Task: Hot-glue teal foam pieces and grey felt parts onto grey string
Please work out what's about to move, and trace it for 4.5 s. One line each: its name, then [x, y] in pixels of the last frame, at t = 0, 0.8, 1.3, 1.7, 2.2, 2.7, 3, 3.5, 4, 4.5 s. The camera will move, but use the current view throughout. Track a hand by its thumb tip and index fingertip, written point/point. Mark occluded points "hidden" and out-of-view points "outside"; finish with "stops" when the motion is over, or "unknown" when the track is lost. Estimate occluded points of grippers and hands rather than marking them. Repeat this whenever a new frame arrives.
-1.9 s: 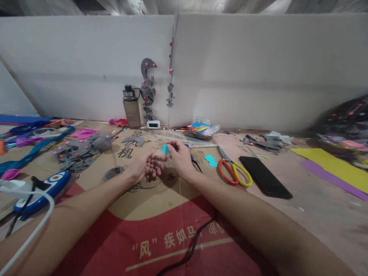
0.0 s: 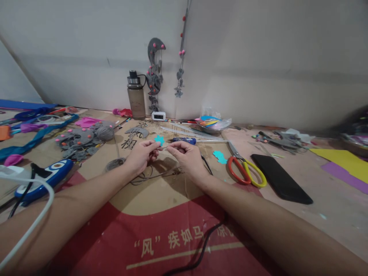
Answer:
small teal foam star: [159, 141] [169, 146] [151, 135] [139, 125] [158, 139] [165, 147] [159, 140] [156, 143] [158, 141] [154, 140]
blue hot glue gun: [187, 141] [187, 141] [187, 141] [187, 141] [187, 141] [187, 141] [187, 141] [182, 141] [187, 141] [185, 131]
grey string: [156, 176] [156, 173] [155, 169] [152, 132] [145, 194] [143, 196] [142, 200] stops
left hand: [162, 142]/[160, 148] [168, 146]/[169, 149] [153, 136]/[152, 139] [141, 125]/[139, 129] [160, 141]/[157, 145] [168, 149]/[162, 152] [160, 140]/[157, 145] [160, 143]/[156, 144] [158, 141]/[156, 141] [154, 140]/[148, 141]
right hand: [168, 147]/[167, 148] [172, 145]/[172, 148] [168, 147]/[165, 151] [168, 142]/[159, 150] [166, 148]/[167, 152] [165, 155]/[166, 152] [168, 158]/[164, 159] [184, 139]/[184, 138] [190, 147]/[191, 150] [181, 143]/[181, 136]

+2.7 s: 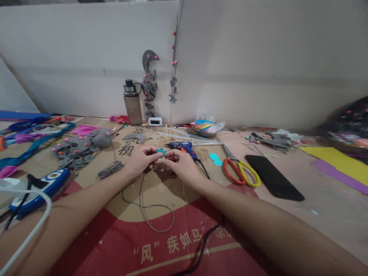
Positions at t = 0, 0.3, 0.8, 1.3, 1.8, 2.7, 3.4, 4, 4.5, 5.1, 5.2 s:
small teal foam star: [162, 153] [156, 146] [154, 148] [155, 147] [152, 146] stops
blue hot glue gun: [185, 147] [185, 147] [177, 146] [183, 145] [179, 136] [169, 143] stops
left hand: [165, 154]/[159, 157] [157, 145]/[154, 150] [157, 148]/[153, 150] [155, 147]/[153, 146] [152, 145]/[146, 147] [153, 146]/[151, 146] stops
right hand: [163, 160]/[164, 157] [165, 163]/[162, 164] [180, 144]/[180, 142] [187, 151]/[188, 154] [178, 148]/[178, 141] [171, 153]/[170, 147] stops

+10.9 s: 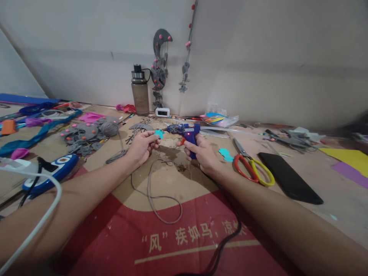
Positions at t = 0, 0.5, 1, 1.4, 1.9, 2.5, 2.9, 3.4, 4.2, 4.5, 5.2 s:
small teal foam star: [159, 134] [160, 133] [159, 133] [164, 136] [171, 143] [174, 144] [173, 145] stops
blue hot glue gun: [189, 133] [187, 134] [178, 137] stops
grey string: [149, 196] [149, 196] [150, 196] [149, 196] [161, 185] [164, 186] stops
left hand: [160, 136]/[158, 134] [160, 134]/[158, 134] [160, 135]/[157, 134] [167, 137]/[163, 139] [173, 143]/[171, 144] [176, 144]/[175, 146] [175, 146]/[174, 147] [174, 145]/[173, 147] [174, 147]/[171, 150] stops
right hand: [184, 142]/[185, 137] [186, 139]/[190, 142] [170, 160]/[168, 163] [183, 138]/[185, 140] [180, 143]/[180, 144] [180, 145]/[179, 147] [179, 145]/[180, 146] stops

